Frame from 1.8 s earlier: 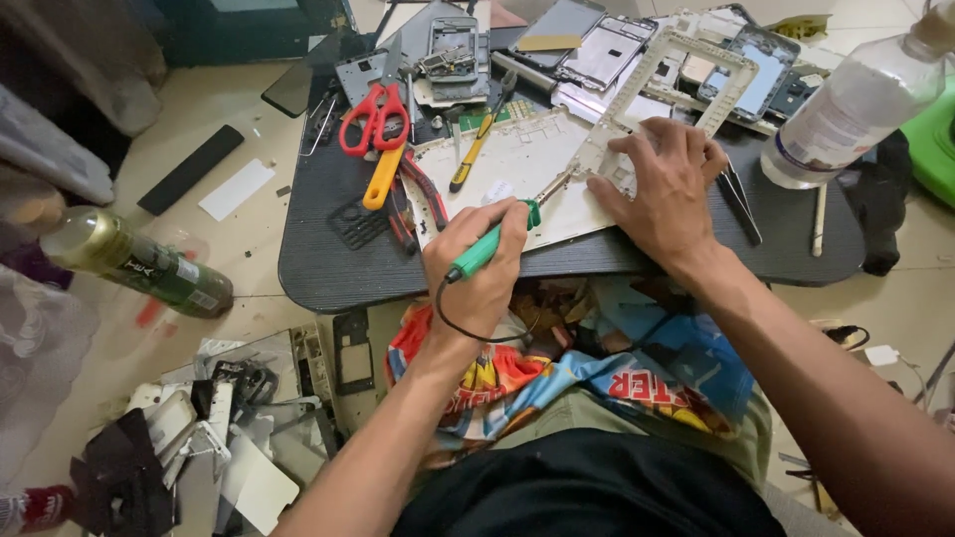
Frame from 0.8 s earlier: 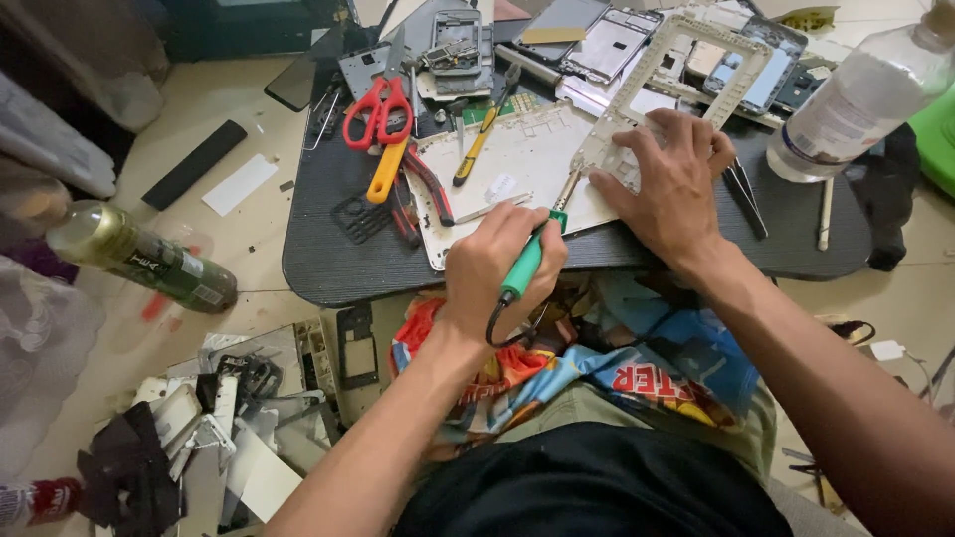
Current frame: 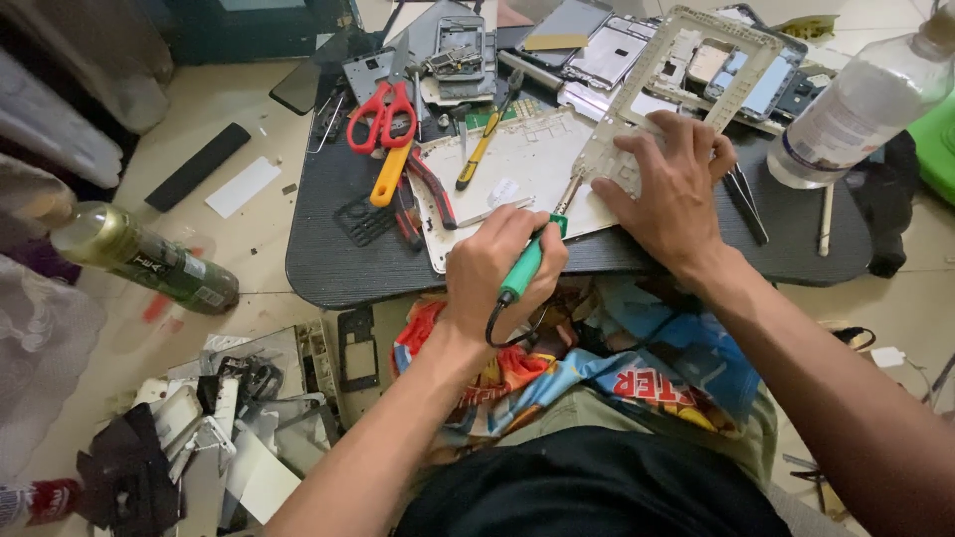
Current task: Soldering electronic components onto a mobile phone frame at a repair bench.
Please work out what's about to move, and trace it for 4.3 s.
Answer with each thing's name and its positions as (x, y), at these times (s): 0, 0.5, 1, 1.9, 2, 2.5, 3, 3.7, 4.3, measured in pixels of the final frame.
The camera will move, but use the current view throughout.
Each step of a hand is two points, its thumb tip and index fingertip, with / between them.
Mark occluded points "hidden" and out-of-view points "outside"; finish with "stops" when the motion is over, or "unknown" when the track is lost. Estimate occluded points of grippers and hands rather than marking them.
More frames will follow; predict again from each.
green soldering iron: (537, 248) (539, 245) (544, 245) (547, 237) (547, 237) (548, 231) (547, 215) (532, 228) (500, 195)
left hand: (551, 222)/(549, 220) (550, 220)/(549, 218) (552, 222)/(552, 223) (556, 217)/(556, 219) (558, 215)/(558, 219) (562, 213)/(557, 216) (562, 193)/(555, 199) (558, 203)/(555, 201) (496, 169)/(511, 184)
right hand: (597, 178)/(618, 143) (598, 181)/(615, 144) (599, 179)/(614, 150) (602, 177)/(616, 153) (602, 178)/(616, 154) (605, 179)/(622, 155) (605, 181)/(617, 157) (598, 176)/(634, 105) (600, 177)/(632, 109)

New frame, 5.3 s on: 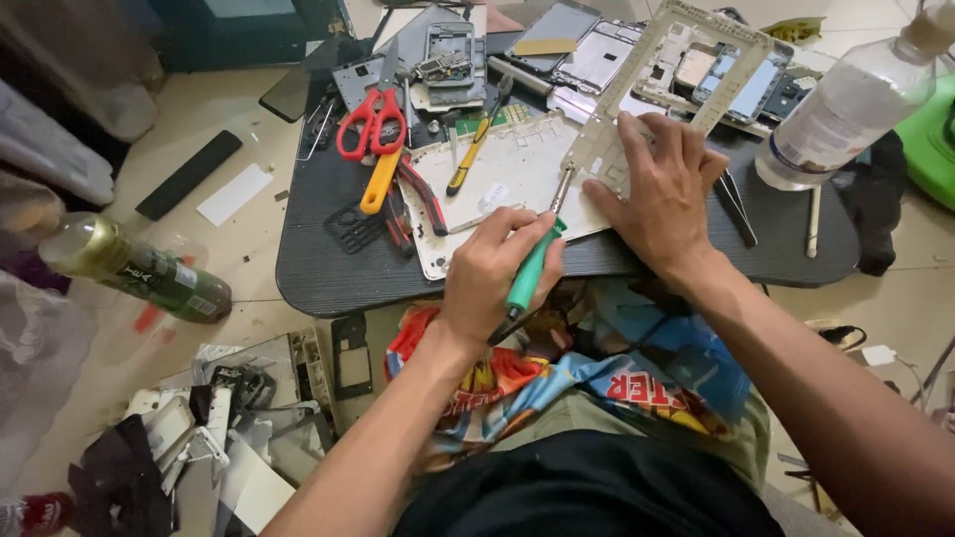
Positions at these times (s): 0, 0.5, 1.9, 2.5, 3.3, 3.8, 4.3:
green soldering iron: (543, 248) (546, 248) (524, 231) (520, 225) (523, 229) (527, 238) (532, 243)
left hand: (558, 238)/(552, 220) (553, 245)/(562, 220) (539, 234)/(538, 208) (539, 225)/(535, 202) (542, 221)/(534, 209) (541, 228)/(532, 218) (549, 233)/(537, 222)

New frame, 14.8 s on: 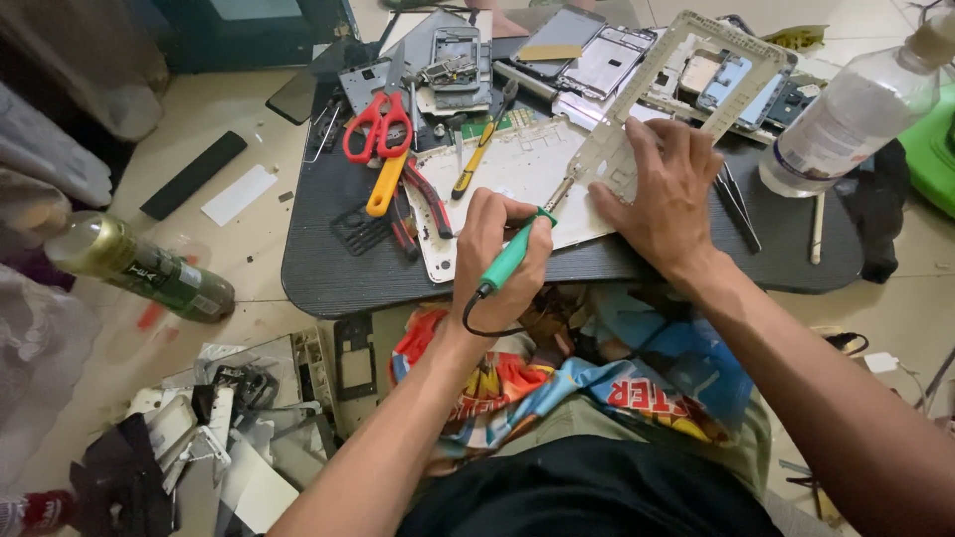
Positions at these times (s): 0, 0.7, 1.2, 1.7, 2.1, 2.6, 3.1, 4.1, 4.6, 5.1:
green soldering iron: (527, 236) (530, 236) (527, 234) (512, 227) (509, 228) (514, 228) (469, 195) (466, 210) (473, 209) (469, 195)
off-white plastic phone frame: (673, 110) (672, 110) (673, 109) (659, 128) (664, 112) (666, 108) (645, 135) (641, 120) (637, 133) (643, 120)
left hand: (544, 215)/(532, 216) (544, 215)/(534, 218) (542, 213)/(532, 215) (531, 203)/(521, 206) (524, 202)/(519, 210) (529, 210)/(521, 209) (483, 172)/(480, 179) (478, 177)/(483, 203) (483, 177)/(490, 201) (478, 162)/(481, 189)
right hand: (599, 184)/(626, 121) (597, 184)/(626, 118) (597, 182)/(627, 117) (589, 179)/(629, 125) (599, 181)/(620, 117) (602, 181)/(625, 111) (597, 185)/(621, 131) (598, 196)/(607, 131) stops

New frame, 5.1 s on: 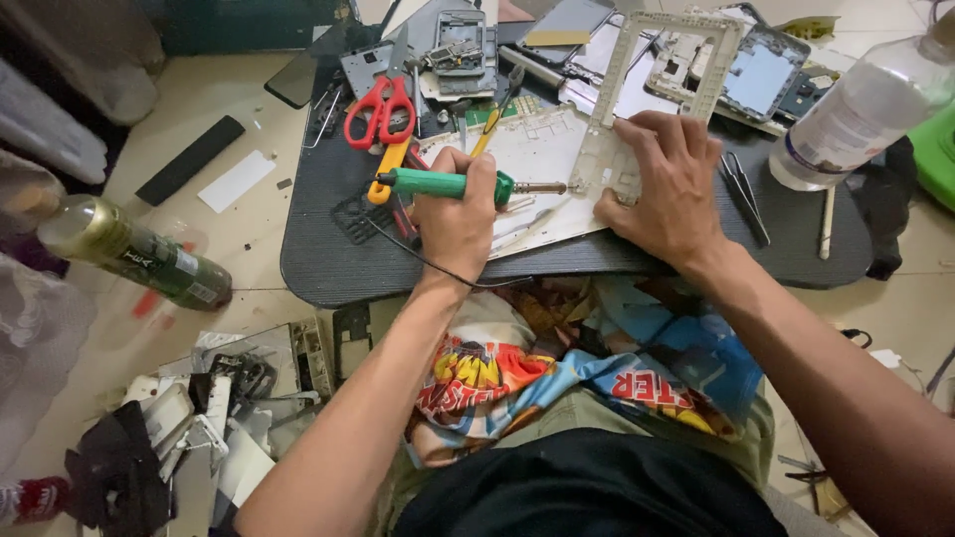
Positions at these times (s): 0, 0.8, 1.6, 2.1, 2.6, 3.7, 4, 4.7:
off-white plastic phone frame: (654, 112) (648, 117) (632, 133) stops
left hand: (486, 152)/(488, 181) (492, 157)/(492, 189) (481, 157)/(486, 188) (477, 163)/(483, 192) (482, 161)/(483, 193) (477, 163)/(477, 197) (476, 163)/(475, 197) (483, 163)/(484, 196)

